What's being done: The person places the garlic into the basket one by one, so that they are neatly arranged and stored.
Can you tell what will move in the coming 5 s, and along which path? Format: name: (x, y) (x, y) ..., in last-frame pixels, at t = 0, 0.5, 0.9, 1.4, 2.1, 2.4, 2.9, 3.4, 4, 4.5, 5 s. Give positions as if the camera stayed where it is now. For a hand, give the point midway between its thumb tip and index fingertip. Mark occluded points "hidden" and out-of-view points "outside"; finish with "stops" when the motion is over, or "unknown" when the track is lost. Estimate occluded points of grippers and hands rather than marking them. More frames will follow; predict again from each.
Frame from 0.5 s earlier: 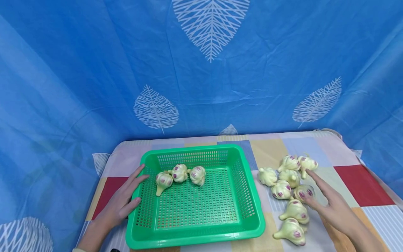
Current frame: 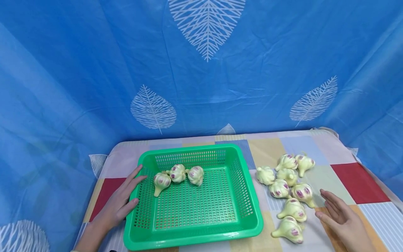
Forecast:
garlic bulb: (302, 193) (302, 193) (302, 191) (301, 190) (304, 186) (297, 179) (285, 170) (261, 166) (235, 163) (221, 168) (216, 175)
right hand: (322, 200) (316, 197) (306, 189) (302, 188) (306, 184) (300, 178) (287, 170) (263, 166) (236, 164) (220, 172) (218, 179)

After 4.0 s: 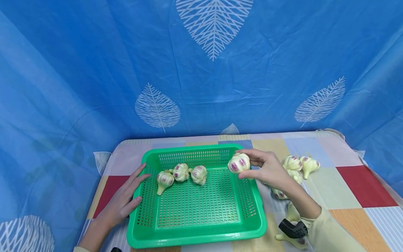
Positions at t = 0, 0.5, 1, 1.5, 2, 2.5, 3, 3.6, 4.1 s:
garlic bulb: (239, 164) (224, 168) (219, 175) (219, 176) (220, 175) stops
right hand: (240, 164) (224, 172) (221, 179) (222, 172) (221, 176) (222, 167) (244, 172) (275, 184) (295, 200)

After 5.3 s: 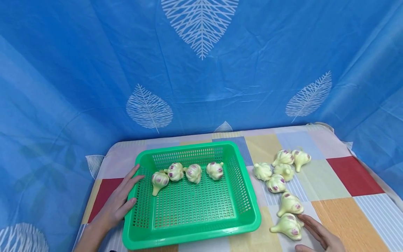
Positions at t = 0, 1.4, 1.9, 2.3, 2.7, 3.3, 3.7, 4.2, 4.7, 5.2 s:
garlic bulb: (288, 226) (289, 218) (283, 208) (273, 203) (253, 194) (220, 177) (200, 180) (173, 195) (161, 202) (157, 199)
right hand: (300, 228) (291, 218) (284, 208) (273, 202) (252, 193) (219, 175) (195, 180) (169, 196) (159, 205) (158, 202)

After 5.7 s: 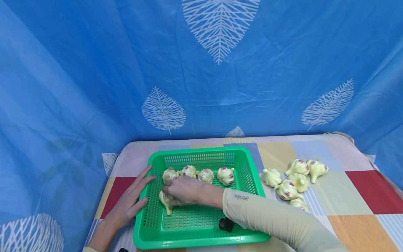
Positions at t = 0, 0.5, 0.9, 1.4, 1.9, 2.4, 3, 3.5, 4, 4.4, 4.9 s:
right hand: (166, 202) (169, 193) (182, 178) (214, 170) (256, 177) (286, 199) (313, 219) (304, 212) (304, 211) (310, 210) (308, 199)

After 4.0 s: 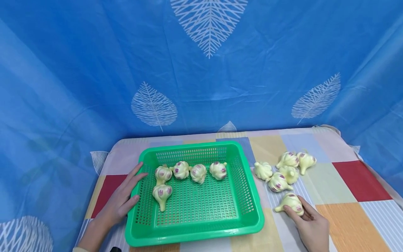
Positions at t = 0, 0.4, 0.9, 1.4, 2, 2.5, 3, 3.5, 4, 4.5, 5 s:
garlic bulb: (291, 204) (295, 202) (294, 193) (274, 179) (238, 169) (206, 176) (186, 187) (181, 194) (180, 195) (185, 190) (185, 190)
right hand: (294, 202) (300, 201) (298, 190) (277, 177) (236, 167) (201, 176) (184, 190) (181, 200) (175, 197) (178, 191) (197, 176)

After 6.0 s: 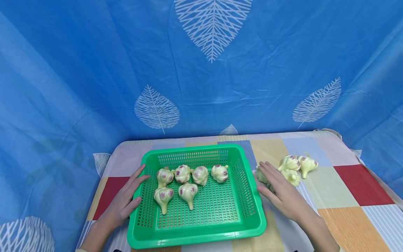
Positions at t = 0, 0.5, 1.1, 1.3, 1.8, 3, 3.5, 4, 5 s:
garlic bulb: (307, 165) (307, 165) (307, 165) (307, 165) (307, 165) (307, 164) (315, 166) (310, 166) (264, 171)
right hand: (261, 177) (291, 189) (302, 200) (307, 197) (318, 181) (306, 163) (314, 165) (310, 164) (261, 173)

